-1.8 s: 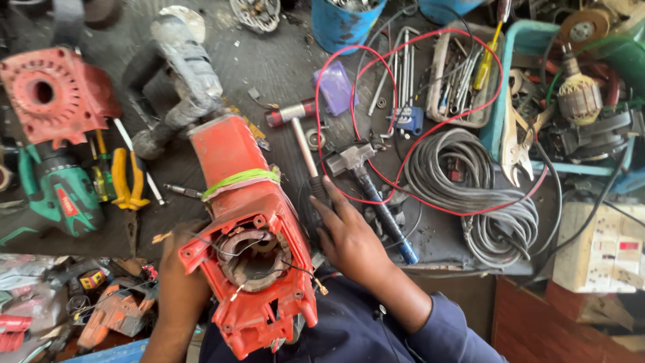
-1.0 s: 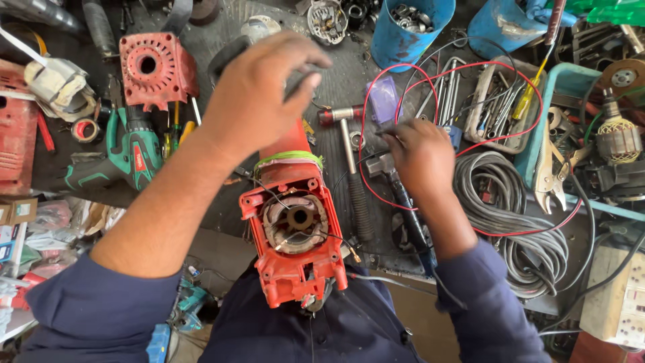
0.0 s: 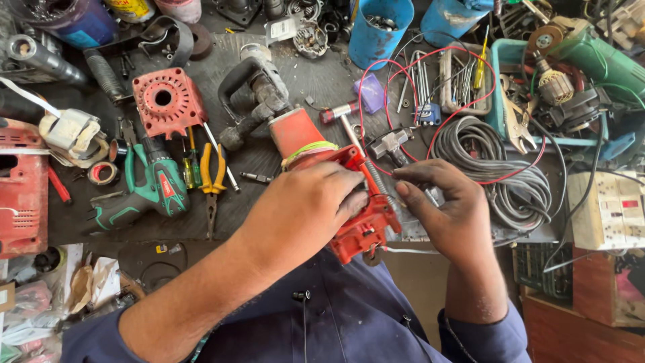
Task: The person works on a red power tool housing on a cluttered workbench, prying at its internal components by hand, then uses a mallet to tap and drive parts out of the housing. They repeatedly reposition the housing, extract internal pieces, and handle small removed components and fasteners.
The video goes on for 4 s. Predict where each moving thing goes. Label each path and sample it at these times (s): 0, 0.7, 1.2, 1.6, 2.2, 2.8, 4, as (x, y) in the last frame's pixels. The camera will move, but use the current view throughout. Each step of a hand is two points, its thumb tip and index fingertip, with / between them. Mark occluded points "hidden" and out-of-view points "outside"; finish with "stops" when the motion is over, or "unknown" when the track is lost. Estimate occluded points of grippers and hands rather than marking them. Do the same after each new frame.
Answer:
left hand: (363, 201)/(354, 191) (369, 195)/(364, 185) (362, 203)/(356, 198) (358, 202)/(361, 192) (332, 189)/(261, 132) (364, 189)/(359, 91) (360, 190)/(342, 131)
right hand: (401, 188)/(401, 176) (380, 178)/(374, 167) (365, 181)/(354, 169) (366, 186)/(361, 165) (385, 178)/(364, 166) (376, 186)/(350, 157) (366, 187)/(359, 161)

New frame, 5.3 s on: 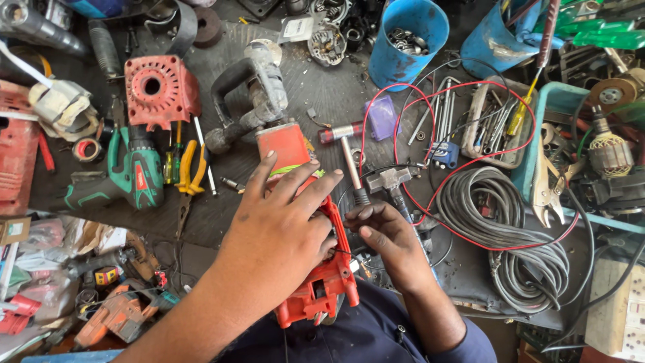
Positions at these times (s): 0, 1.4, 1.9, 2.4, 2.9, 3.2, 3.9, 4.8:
mallet with red faces: (352, 166) (352, 166) (355, 160) (437, 171) (499, 323) (468, 317) (449, 317) (352, 310)
short steel punch: (233, 185) (233, 185) (233, 185) (225, 194) (169, 266) (248, 271) (260, 264) (259, 248)
left hand: (334, 249)/(317, 228) (187, 213)/(179, 192) (225, 209)/(226, 186) (221, 201)/(214, 184) (189, 274)/(173, 253) (270, 283)/(264, 259) (263, 269)/(269, 250) (265, 259)/(283, 243)
right hand: (363, 230)/(362, 217) (379, 157)/(382, 145) (368, 219)/(381, 195) (398, 222)/(411, 214) (432, 306)/(430, 307) (409, 313)/(408, 307) (410, 335)/(406, 314) outside/(377, 332)

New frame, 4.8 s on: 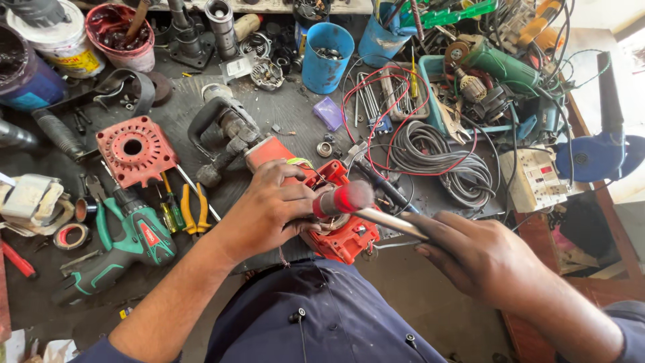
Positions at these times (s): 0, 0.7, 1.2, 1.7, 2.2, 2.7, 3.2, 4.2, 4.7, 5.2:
red power tool housing with grey head: (287, 169) (283, 171) (286, 170) (292, 174) (286, 166) (283, 166) (285, 168) (286, 168) (282, 166) (235, 163)
mallet with red faces: (388, 222) (374, 231) (370, 237) (488, 187) (453, 196) (428, 207) (420, 195) (434, 194) (470, 196) (481, 231)
short steel punch: (305, 214) (298, 222) (299, 225) (347, 184) (355, 177) (352, 178) (356, 178) (357, 179) (358, 177) (293, 171)
left hand: (306, 230)/(319, 206) (302, 235)/(316, 216) (298, 234)/(307, 216) (348, 202)/(350, 186) (346, 195)/(347, 180) (349, 195)/(357, 178) (347, 196)/(355, 180) (348, 200)/(351, 185) (350, 200)/(353, 180) (311, 198)/(304, 178)
right hand: (421, 256)/(413, 218) (416, 266)/(408, 229) (410, 273)/(399, 232) (479, 234)/(474, 195) (462, 249)/(458, 212) (447, 249)/(450, 209) (442, 240)/(449, 207) (442, 245)/(449, 210) (456, 248)/(452, 237) (470, 263)/(478, 235)

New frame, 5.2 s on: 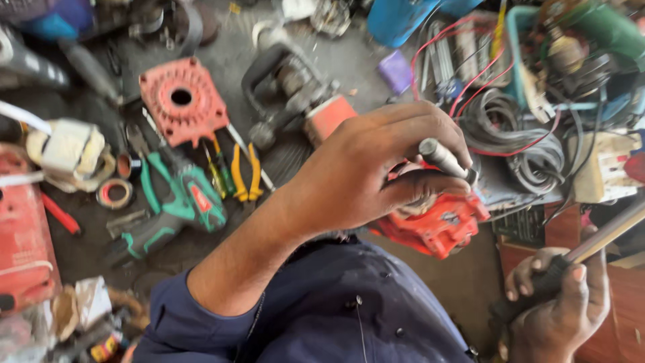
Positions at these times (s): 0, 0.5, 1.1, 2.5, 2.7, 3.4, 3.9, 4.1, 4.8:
red power tool housing with grey head: (348, 136) (320, 163) (360, 137) (363, 137) (358, 140) (355, 141) (355, 144) (365, 144) (354, 148)
mallet with red faces: (605, 237) (536, 257) (543, 243) (493, 211) (479, 216) (573, 242) (582, 225) outside (485, 164)
short steel punch: (443, 159) (356, 200) (415, 199) (400, 193) (394, 196) (405, 201) (402, 201) (419, 201) (266, 202)
left hand: (452, 194)/(448, 167) (367, 221)/(361, 192) (410, 202)/(411, 194) (397, 210)/(414, 194) (396, 209)/(414, 194) (395, 215)/(412, 202) (394, 214)/(413, 206) (424, 206)/(427, 198) (304, 232)/(287, 208)
right hand: (583, 272)/(586, 238) (550, 268)/(525, 276) (511, 286)/(521, 242) (527, 259)/(528, 216) (528, 277)/(523, 226) (570, 284)/(581, 255) (570, 287)/(588, 236) (639, 314)/outside (481, 201)/(496, 176)

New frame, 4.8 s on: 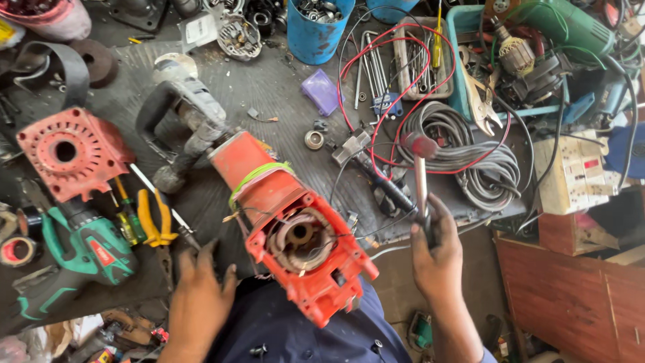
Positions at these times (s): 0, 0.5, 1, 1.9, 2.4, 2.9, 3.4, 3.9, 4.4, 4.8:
mallet with red faces: (421, 187) (404, 134) stops
small black brush holder: (321, 126) (321, 126) (324, 125) (359, 125) (293, 261) (284, 259) (294, 248) (284, 256) stops
left hand: (231, 269)/(213, 244) (246, 127)/(240, 102) (327, 117)/(326, 113) (266, 285)/(255, 272) (296, 267)/(275, 257) (290, 263)/(269, 257) (252, 269)/(241, 255) (274, 258)/(259, 236) (287, 264)/(252, 218) (280, 259)/(243, 219)
right hand: (415, 228)/(431, 200) (358, 149)/(357, 137) (320, 143)/(327, 131) (375, 118)/(355, 107) (324, 258)/(305, 232) (299, 251)/(296, 236) (310, 242)/(323, 239) (296, 257)/(308, 243) (297, 260)/(310, 250) (289, 263)/(303, 252)

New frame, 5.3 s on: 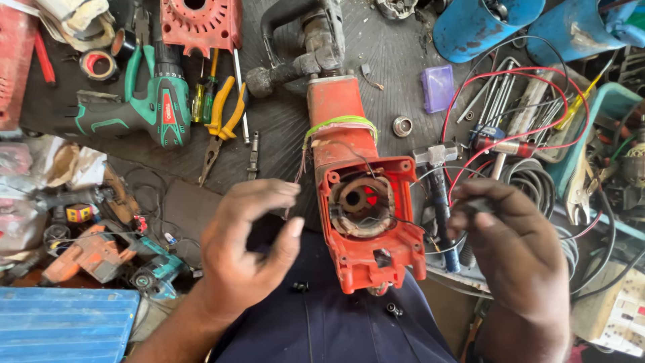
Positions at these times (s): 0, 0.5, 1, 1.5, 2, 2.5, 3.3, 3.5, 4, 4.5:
small black brush holder: (474, 209) (450, 225) (412, 219) hidden hidden hidden (397, 206) (402, 197) hidden hidden
left hand: (301, 214)/(286, 186) (427, 245)/(451, 224) (415, 233)/(427, 199) (398, 224)/(396, 209) (393, 223)/(395, 208) (380, 235)/(395, 185) (387, 277)/(386, 222) (388, 262)/(395, 211) (352, 233)/(363, 218) (435, 268)/(497, 256)
right hand: (476, 216)/(467, 176) (452, 230)/(457, 172) (413, 237)/(418, 211) (422, 190)/(422, 177) (403, 207)/(397, 196) (394, 201)/(392, 185) (398, 202)/(409, 170) (404, 204)/(411, 170) (452, 222)/(461, 207) (401, 281)/(425, 265)

